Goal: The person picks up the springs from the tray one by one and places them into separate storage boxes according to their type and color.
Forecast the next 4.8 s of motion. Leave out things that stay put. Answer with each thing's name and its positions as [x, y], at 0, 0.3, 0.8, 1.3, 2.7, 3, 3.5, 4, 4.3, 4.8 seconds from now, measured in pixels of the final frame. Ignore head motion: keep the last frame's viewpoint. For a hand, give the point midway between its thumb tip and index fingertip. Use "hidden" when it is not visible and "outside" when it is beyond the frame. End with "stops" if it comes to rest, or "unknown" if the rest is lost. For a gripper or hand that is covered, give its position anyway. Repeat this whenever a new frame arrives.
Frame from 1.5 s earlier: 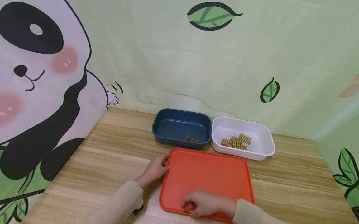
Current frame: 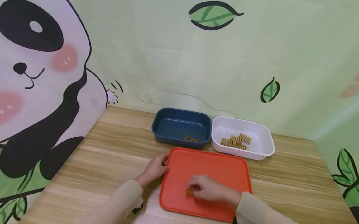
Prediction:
small yellow spring: [190, 193] [190, 188] [190, 180] [191, 172] [191, 152] [190, 150] [190, 145] [191, 141] [190, 139] [191, 136]
right hand: [187, 186] [187, 182] [187, 174] [188, 167] [187, 150] [188, 146] [187, 143] [188, 139] [188, 137] [188, 134]

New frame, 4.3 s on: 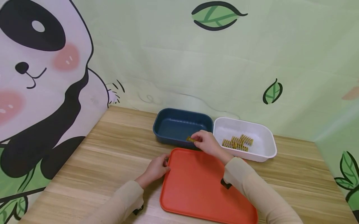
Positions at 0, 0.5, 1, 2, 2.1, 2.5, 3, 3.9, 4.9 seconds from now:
small yellow spring: [192, 140] [192, 137] [192, 135] [192, 133] [192, 133] [191, 131] [191, 129] [190, 129] hidden
right hand: [190, 138] [190, 135] [190, 133] [190, 132] [190, 132] [189, 130] stops

